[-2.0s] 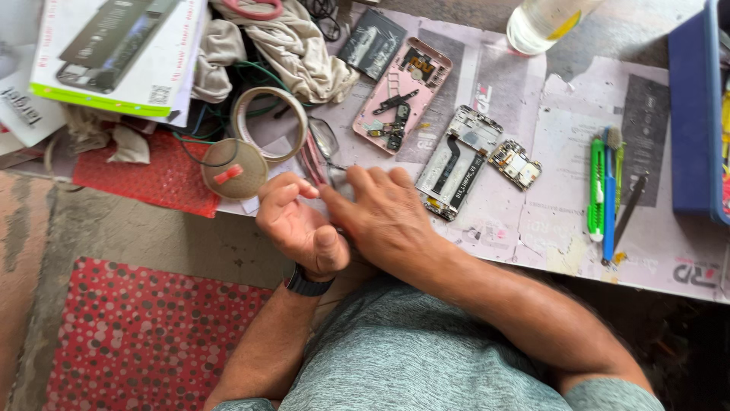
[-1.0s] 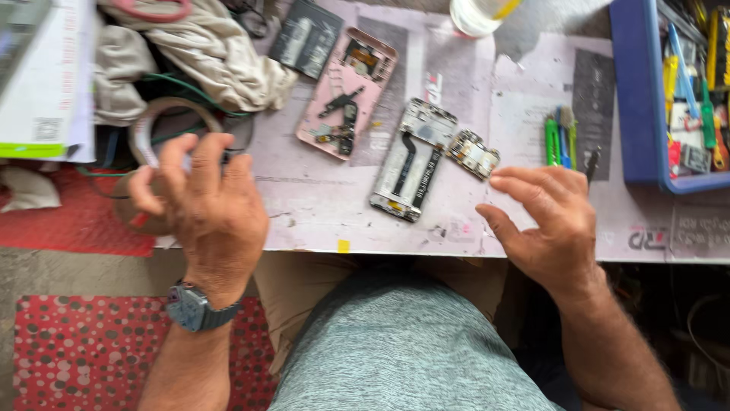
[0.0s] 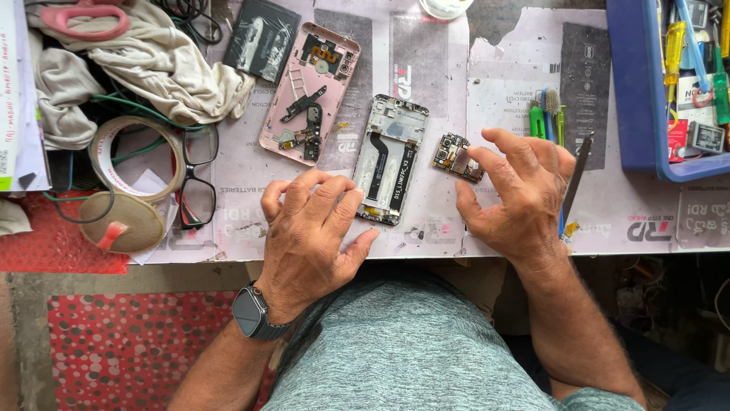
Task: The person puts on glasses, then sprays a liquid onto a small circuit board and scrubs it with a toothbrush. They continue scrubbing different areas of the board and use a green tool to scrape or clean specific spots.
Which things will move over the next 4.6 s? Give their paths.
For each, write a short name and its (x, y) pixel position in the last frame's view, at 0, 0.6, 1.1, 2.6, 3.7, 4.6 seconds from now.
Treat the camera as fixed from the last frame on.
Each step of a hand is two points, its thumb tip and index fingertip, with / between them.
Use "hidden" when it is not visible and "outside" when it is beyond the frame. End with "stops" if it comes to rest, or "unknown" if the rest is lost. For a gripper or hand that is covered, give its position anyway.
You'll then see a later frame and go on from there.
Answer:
red and black eyeglasses: (197, 175) (197, 175) (197, 175) (448, 219) hidden hidden
left hand: (372, 233)/(358, 193) (361, 228)/(346, 205) (153, 254)/(141, 241) (154, 241)/(108, 213) outside outside
right hand: (463, 183)/(473, 154) (466, 175)/(480, 152) (282, 296)/(241, 275) (509, 238)/(500, 225) (571, 393)/(562, 370) outside/(601, 399)

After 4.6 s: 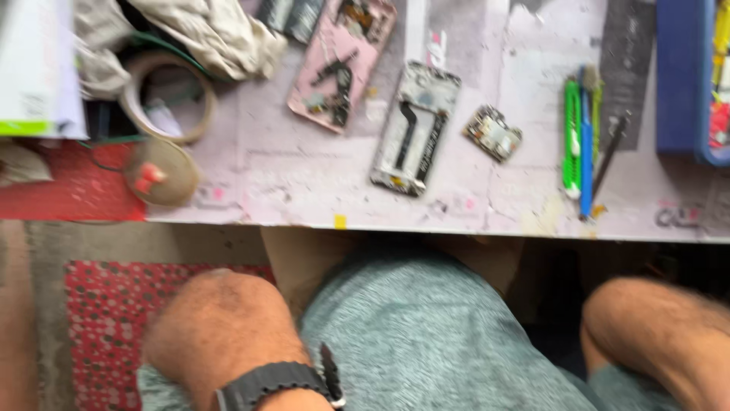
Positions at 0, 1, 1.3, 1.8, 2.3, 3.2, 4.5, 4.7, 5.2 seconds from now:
small circuit board: (493, 134) (495, 124) (491, 128) (475, 135) (428, 103) (378, 89) (418, 64) (420, 64) (424, 72)
clear spray bottle: outside outside outside outside outside outside (557, 125) (541, 121) (515, 109)
left hand: outside (415, 165)/(401, 118) (432, 159)/(414, 109) (460, 133)/(450, 88) (411, 39)/(467, 68) (303, 14)/(417, 54) outside/(453, 35) outside/(458, 39) outside/(461, 49)
right hand: (592, 396)/(623, 359) (499, 161)/(524, 112) (496, 158)/(537, 117) (484, 158)/(539, 125) (495, 24)/outside (531, 22)/outside (506, 171)/(595, 41) (480, 157)/(559, 51) (465, 135)/(518, 38)

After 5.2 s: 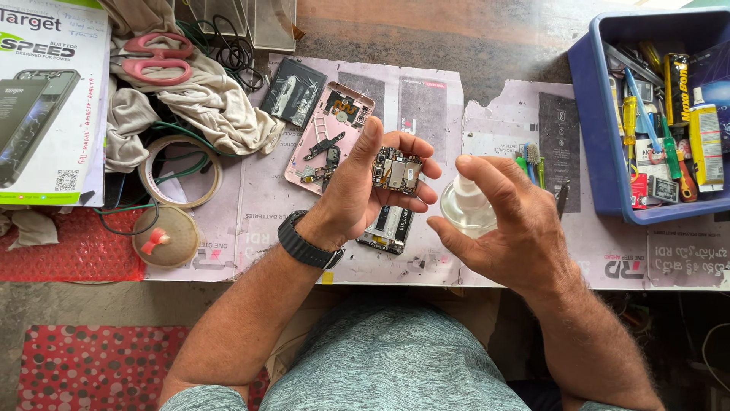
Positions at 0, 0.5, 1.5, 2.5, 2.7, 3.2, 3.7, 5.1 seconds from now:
small circuit board: (396, 171) (397, 169) (397, 161) (348, 167) (350, 169) (359, 169) (368, 174) (380, 183)
clear spray bottle: (470, 205) (499, 205) (485, 199) (464, 207) (434, 196) (566, 81) (527, 88) (527, 88)
blue toothbrush: (524, 162) (524, 162) (524, 162) (524, 162) (524, 162) (524, 162) (524, 162) (466, 175)
left hand: (362, 121)/(426, 152) (369, 117)/(419, 145) (362, 112)/(401, 138) (299, 115)/(379, 155) (295, 115)/(388, 137) (336, 115)/(386, 145) (337, 112)/(407, 147) (363, 144)/(416, 138)
right hand: (432, 223)/(465, 158) (456, 213)/(515, 144) (447, 209)/(487, 142) (426, 227)/(457, 141) (404, 218)/(423, 135) (510, 90)/(636, 15) (572, 186)/(584, 175) (455, 186)/(457, 160)

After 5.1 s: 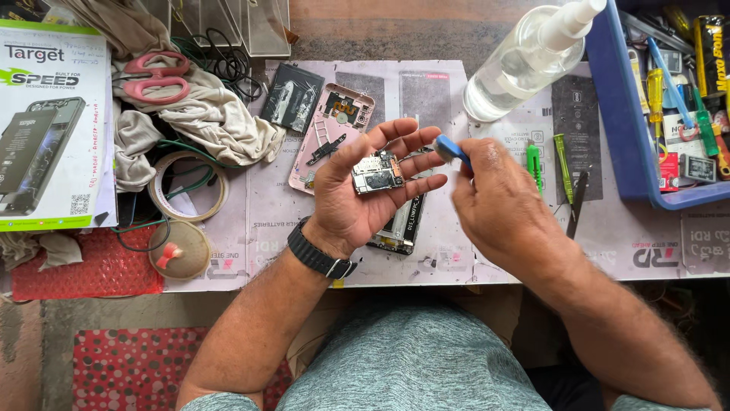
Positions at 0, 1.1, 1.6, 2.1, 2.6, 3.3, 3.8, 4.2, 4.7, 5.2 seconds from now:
small circuit board: (376, 172) (372, 171) (384, 170) (380, 170) (377, 169) (350, 79) (352, 72) (355, 74) (351, 72) (355, 60)
clear spray bottle: (525, 63) (525, 63) (525, 63) (525, 63) (525, 63) (525, 63) (525, 63) (525, 63) (525, 63) (528, 39)
blue toothbrush: (462, 158) (415, 196) (437, 172) (430, 175) (424, 173) (409, 57) (416, 55) (411, 58) (422, 59) (614, 10)
left hand: (353, 135)/(412, 123) (335, 137)/(409, 134) (348, 130)/(417, 126) (330, 123)/(416, 123) (317, 125)/(416, 121) (316, 15)/(386, 4) (282, 13)/(388, 20) (279, 9)/(391, 12) (283, 8)/(384, 9) (314, 9)/(378, 4)
right hand: (456, 170)/(456, 142) (426, 230)/(427, 201) (428, 215)/(435, 184) (424, 220)/(427, 184) (428, 210)/(430, 176) (419, 100)/(415, 63) (427, 100)/(428, 76) (423, 103)/(425, 79) (432, 98)/(435, 75) (490, 65)/outside

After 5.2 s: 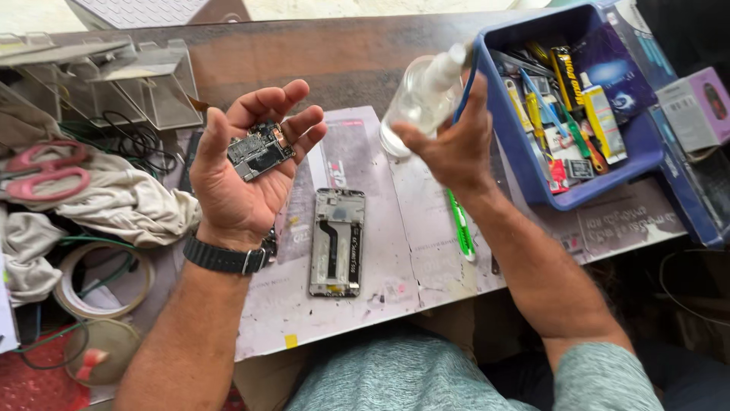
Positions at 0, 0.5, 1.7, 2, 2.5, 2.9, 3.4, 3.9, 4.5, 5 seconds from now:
small circuit board: (259, 151) (246, 150) (124, 149) (93, 154) (50, 165) (61, 159) (119, 144) (176, 147) (188, 159) (188, 154)
clear spray bottle: (422, 100) (502, 87) stops
blue toothbrush: (467, 91) (564, 131) (250, 161) (234, 190) (311, 206) (203, 155) (484, 136) (477, 167) (507, 163) (509, 168)
pink phone back cover: (269, 242) (269, 242) (269, 242) (244, 233) (260, 240) stops
phone screen frame with black ribbon cable: (338, 243) (338, 243) (338, 243) (338, 243) (327, 224) (339, 223) stops
black phone battery: (192, 162) (192, 162) (192, 162) (192, 162) (192, 162) (222, 174) (213, 186) stops
green utility knife: (461, 226) (461, 226) (461, 226) (461, 226) (461, 226) (461, 226) (461, 226) (470, 198) (449, 192) (449, 192)
dark hacksaw blade: (495, 263) (495, 263) (495, 263) (495, 263) (495, 263) (495, 263) (495, 263) (495, 263) (491, 211) (481, 190)
left hand: (207, 116)/(274, 98) (194, 117)/(260, 104) (22, 123)/(125, 84) outside/(86, 83) outside/(23, 117) outside/(29, 108) (48, 162)/(139, 127) (118, 159)/(208, 127) (125, 163)/(217, 131) (116, 155)/(204, 120)
right hand: (393, 128)/(452, 68) (464, 154)/(525, 122) (277, 251)/(245, 147) (277, 261)/(231, 178) (327, 279)/(298, 183) (214, 210)/(198, 149) (475, 169)/(489, 140) (463, 191)/(472, 161) (498, 184)/(502, 171) (488, 190)/(502, 175)

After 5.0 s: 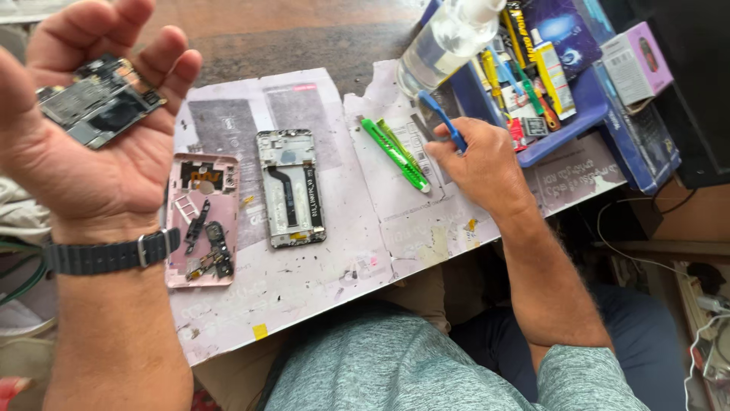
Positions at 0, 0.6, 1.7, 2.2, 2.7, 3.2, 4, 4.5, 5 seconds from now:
small circuit board: (100, 100) (117, 107) (184, 139) (172, 137) (167, 128) (161, 129) (166, 128) (125, 124) (126, 123)
blue toothbrush: (447, 123) (409, 114) (226, 150) (220, 159) (218, 171) (227, 152) (242, 119) (243, 144) (234, 138)
green utility knife: (395, 154) (396, 130) (377, 155) stops
small yellow-green screwdriver: (399, 146) (400, 122) (385, 147) stops
dark hacksaw blade: (424, 135) hidden (416, 161) stops
left hand: outside/(116, 62) (3, 93)/(121, 63) (73, 91)/(213, 72) (44, 89)/(203, 68) (18, 91)/(185, 64) (19, 88)/(178, 62) (56, 82)/(185, 58) outside/(131, 45) outside/(132, 42)
right hand: (430, 146)/(442, 131) (395, 146)/(411, 136) (252, 178)/(230, 142) (248, 188)/(218, 148) (253, 186)/(223, 152) (260, 173)/(236, 138) (268, 148)/(250, 110) (265, 160)/(256, 126) (258, 163)/(246, 132)

